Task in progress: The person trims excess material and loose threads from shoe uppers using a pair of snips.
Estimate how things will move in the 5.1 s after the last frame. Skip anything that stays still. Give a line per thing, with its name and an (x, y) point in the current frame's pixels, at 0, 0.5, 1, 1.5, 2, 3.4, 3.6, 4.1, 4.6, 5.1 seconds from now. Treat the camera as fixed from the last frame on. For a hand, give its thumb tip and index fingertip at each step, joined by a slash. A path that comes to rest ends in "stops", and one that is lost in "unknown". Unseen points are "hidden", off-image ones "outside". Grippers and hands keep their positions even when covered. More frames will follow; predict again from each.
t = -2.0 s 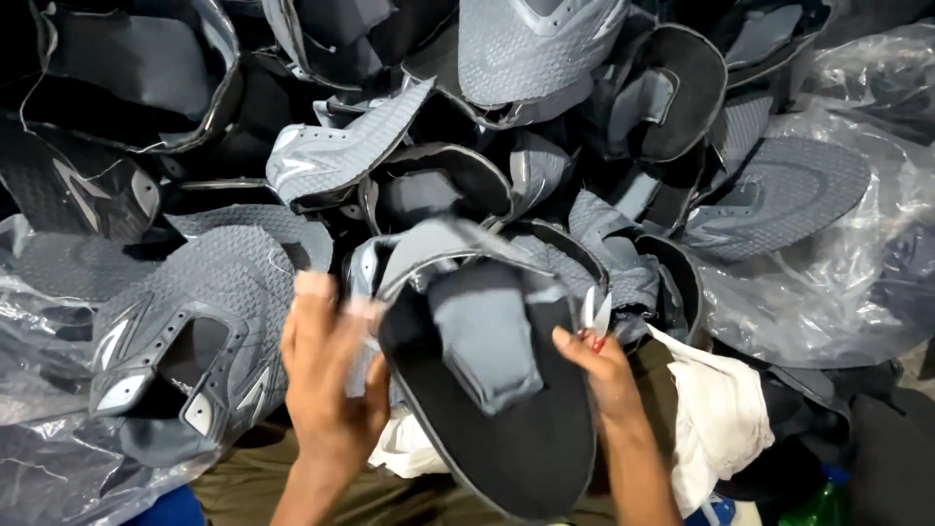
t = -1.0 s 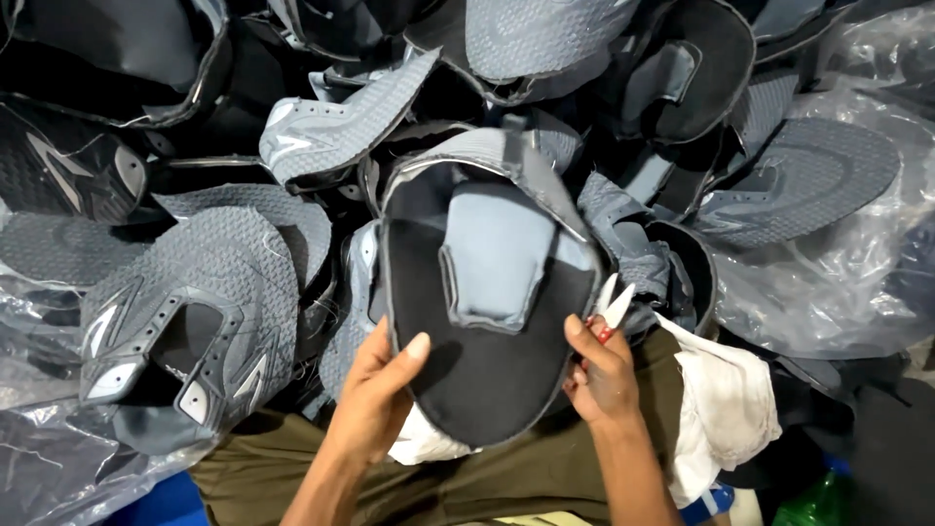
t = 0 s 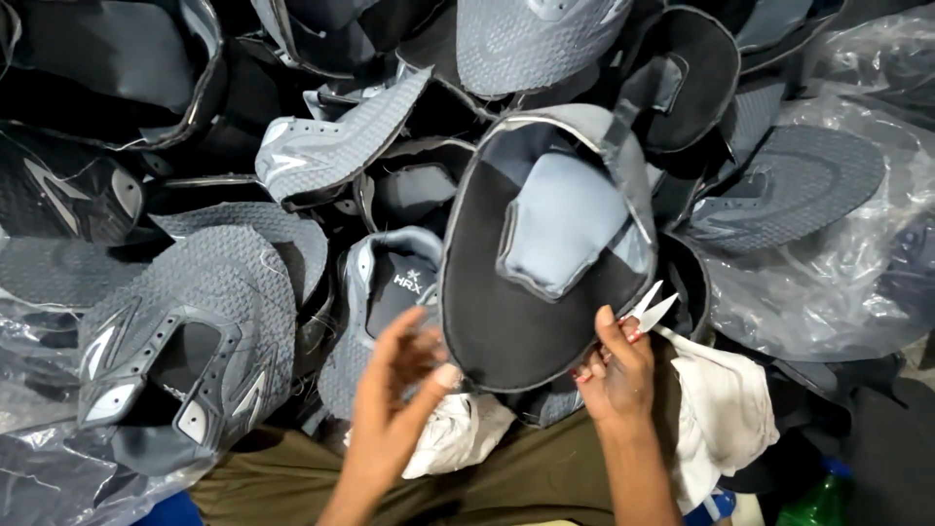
red-handled thread snips: (640, 321) (671, 327) (618, 334) (643, 351) (583, 394) (505, 406) (593, 370) (611, 376) (631, 383) (650, 313)
grey knit shoe upper: (548, 248) (599, 237) (493, 341) (474, 345) (452, 331) (454, 334) (449, 327) (453, 336) (484, 370) (501, 305)
left hand: (444, 371)/(417, 316) (383, 345)/(370, 325) (431, 351)/(437, 311) (415, 351)/(440, 341) (393, 345)/(426, 328) (399, 330)/(437, 324) (386, 328)/(418, 316) (394, 336)/(409, 321) (358, 327)/(408, 329) (395, 428)/(405, 347)
right hand: (611, 312)/(631, 341) (643, 306)/(658, 337) (588, 344)/(595, 350) (600, 328)/(604, 311) (549, 391)/(533, 359) (488, 385)/(460, 351) (565, 358)/(543, 331) (540, 351)/(508, 313) (590, 359)/(586, 337) (622, 306)/(614, 314)

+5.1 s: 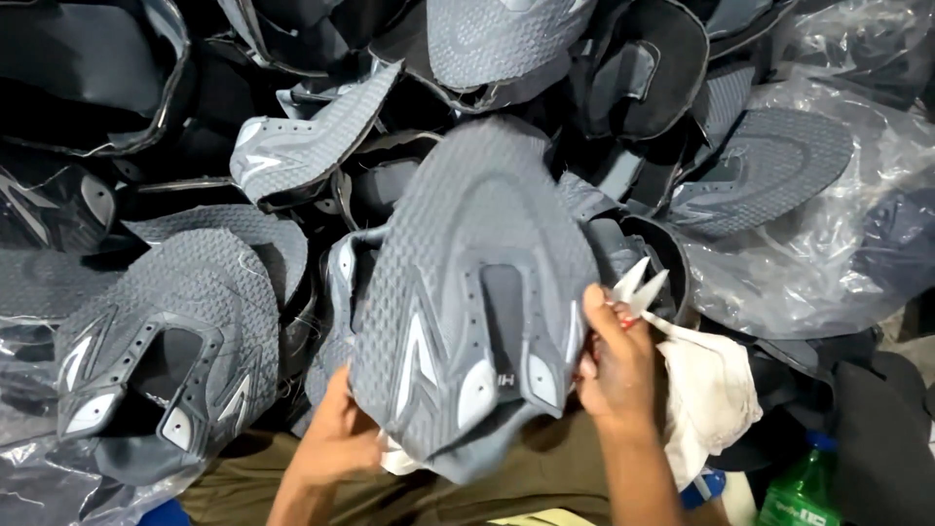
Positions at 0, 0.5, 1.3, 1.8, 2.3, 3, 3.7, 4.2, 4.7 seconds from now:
red-handled thread snips: (628, 300) (621, 305) (653, 298) (598, 317) (566, 319) (521, 321) (474, 315) (639, 317) (650, 322)
grey knit shoe upper: (479, 300) (478, 298) (482, 306) (457, 335) (445, 381) hidden hidden hidden hidden
grey knit shoe upper: (343, 300) (343, 300) (343, 300) (343, 300) (343, 300) (343, 300) (380, 314) (497, 237) (535, 249)
left hand: (376, 431)/(384, 348) (379, 354)/(403, 318) (356, 375)/(421, 330) (398, 367)/(398, 325) (381, 414)/(405, 399) outside (339, 317)/(304, 287) (308, 356)/(288, 330) (481, 329)/(462, 299)
right hand: (600, 294)/(593, 302) (604, 303)/(582, 299) (640, 295)/(596, 276) (582, 330)/(569, 316) (518, 327)/(505, 330) (503, 324)/(486, 332) (449, 322)/(448, 286) (594, 318)/(599, 301) (610, 321)/(623, 305)

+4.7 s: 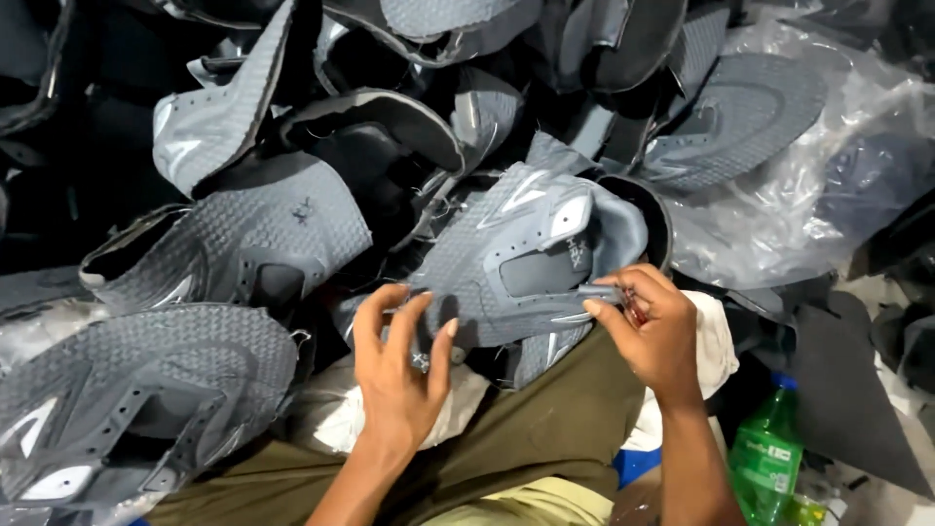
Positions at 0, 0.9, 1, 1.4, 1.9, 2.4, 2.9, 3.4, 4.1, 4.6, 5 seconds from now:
red-handled thread snips: (631, 304) (630, 303) (626, 302) (628, 300) (629, 298) (627, 302) (632, 303) (641, 265) (532, 314) (513, 300) (507, 300)
grey knit shoe upper: (519, 260) (535, 256) (530, 257) (538, 259) (535, 261) (528, 262) (536, 266) (540, 249) (524, 244) stops
left hand: (453, 329)/(429, 299) (441, 323)/(436, 300) (463, 322)/(455, 296) (464, 310)/(453, 294) (455, 299)/(442, 299) (358, 343)/(350, 335) (481, 304)/(464, 273) (491, 290)/(478, 287) (475, 290)/(472, 286) stops
right hand: (589, 304)/(602, 287) (589, 297)/(597, 281) (587, 296)/(596, 281) (592, 296)/(599, 282) (591, 296)/(598, 281) (591, 297)/(597, 283) (596, 301)/(602, 285) (605, 265)/(611, 247) (525, 333)/(541, 309) (506, 317)/(526, 304) (506, 315)/(522, 313)

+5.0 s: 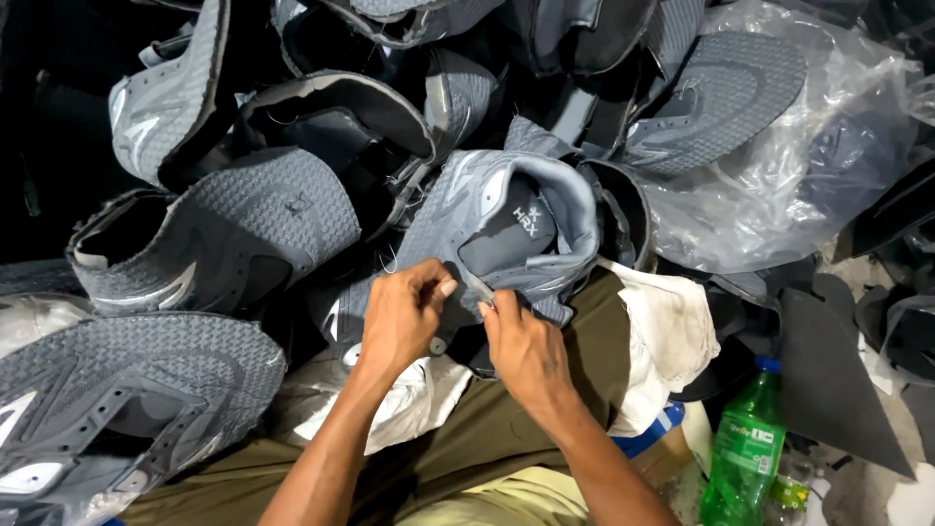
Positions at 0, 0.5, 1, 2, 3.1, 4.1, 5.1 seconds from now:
red-handled thread snips: (484, 294) (476, 287) (484, 292) (470, 283) (555, 262) (653, 297) (654, 303)
grey knit shoe upper: (494, 238) (491, 239) (494, 239) (488, 240) (486, 234) (532, 241) (539, 242)
left hand: (450, 285)/(443, 286) (441, 284)/(433, 288) (439, 285)/(431, 288) (432, 294)/(424, 294) (333, 291)/(320, 255) (359, 260)/(367, 271) (315, 279)/(331, 299)
right hand: (483, 310)/(499, 307) (472, 308)/(490, 299) (481, 307)/(496, 303) (468, 297)/(486, 299) (547, 271)/(564, 246) (613, 286)/(628, 282) (616, 282)/(629, 275)

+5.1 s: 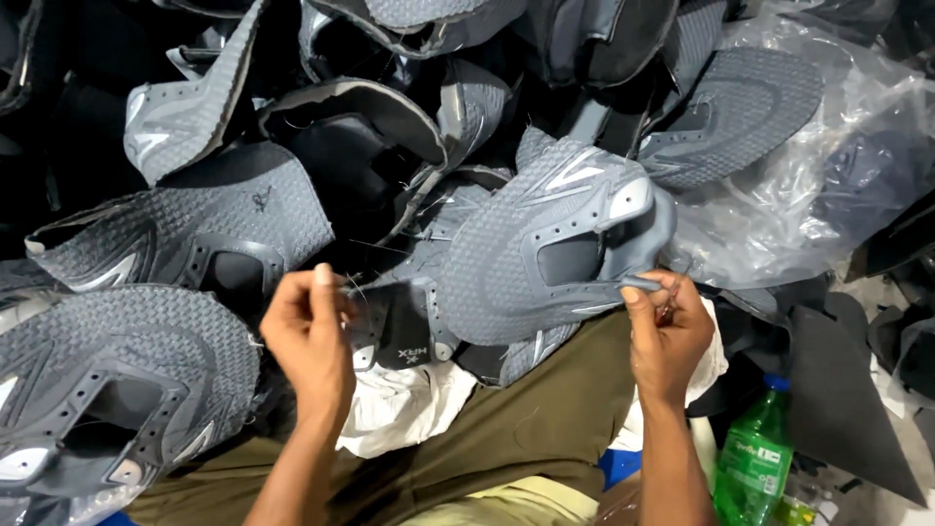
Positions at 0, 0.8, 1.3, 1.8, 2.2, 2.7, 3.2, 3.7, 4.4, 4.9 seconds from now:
red-handled thread snips: (665, 308) (667, 299) (699, 294) (694, 300) (695, 303) (721, 291) (644, 311) (666, 315) (617, 287) (540, 321)
grey knit shoe upper: (552, 245) (542, 236) (567, 229) (551, 234) (548, 230) (560, 314) (546, 318) (534, 283) (487, 279) (476, 280)
left hand: (335, 271)/(349, 292) (485, 328)/(478, 329) (457, 331)/(436, 285) (505, 332)/(506, 319) (503, 354)/(482, 329) (534, 389)/(554, 342) (507, 411)/(540, 357) (472, 339)/(438, 296) (500, 339)/(499, 325) (488, 335)/(486, 305)
right hand: (628, 287)/(641, 281) (627, 286)/(641, 284) (653, 284)/(665, 279) (641, 291)/(658, 284) (636, 295)/(653, 286) (667, 292)/(662, 288) (592, 313)/(628, 302) (611, 296)/(645, 308) (575, 304)/(607, 269) (535, 335)/(554, 305)

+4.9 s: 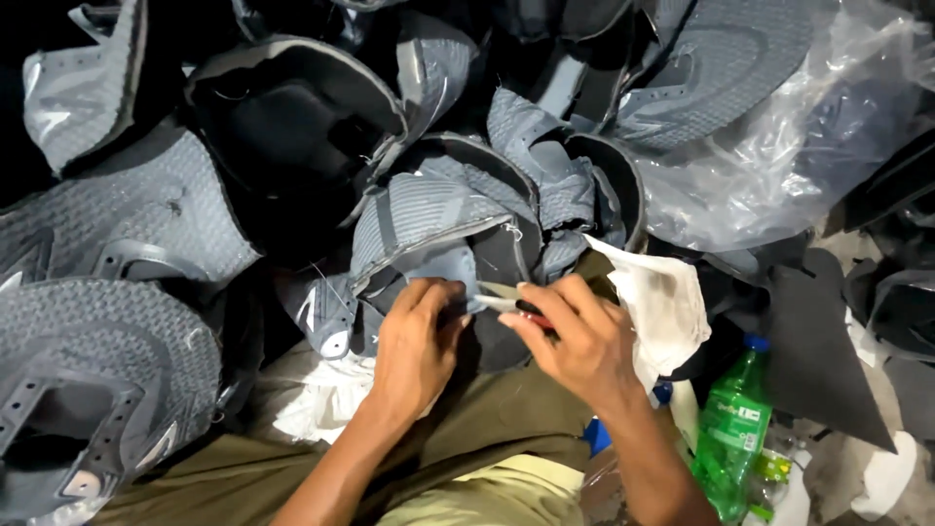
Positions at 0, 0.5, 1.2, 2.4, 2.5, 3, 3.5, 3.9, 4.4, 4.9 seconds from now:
red-handled thread snips: (514, 304) (501, 300) (490, 301) (473, 315) (472, 315) (473, 319) (489, 329) (483, 319) (560, 313) (549, 303)
left hand: (462, 320)/(458, 289) (462, 308)/(457, 299) (465, 308)/(456, 308) (417, 326)/(416, 314) (419, 328)/(420, 320) (427, 333)/(421, 330) (382, 370)/(368, 344) (414, 345)/(404, 344) (406, 364)/(395, 334) (457, 288)/(460, 268)
right hand: (510, 319)/(528, 287) (505, 313)/(517, 288) (497, 314)/(505, 292) (477, 335)/(487, 310) (475, 334)/(486, 310) (475, 333)/(486, 317) (477, 342)/(496, 312) (471, 339)/(490, 304) (495, 318)/(531, 286) (512, 299)/(528, 288)

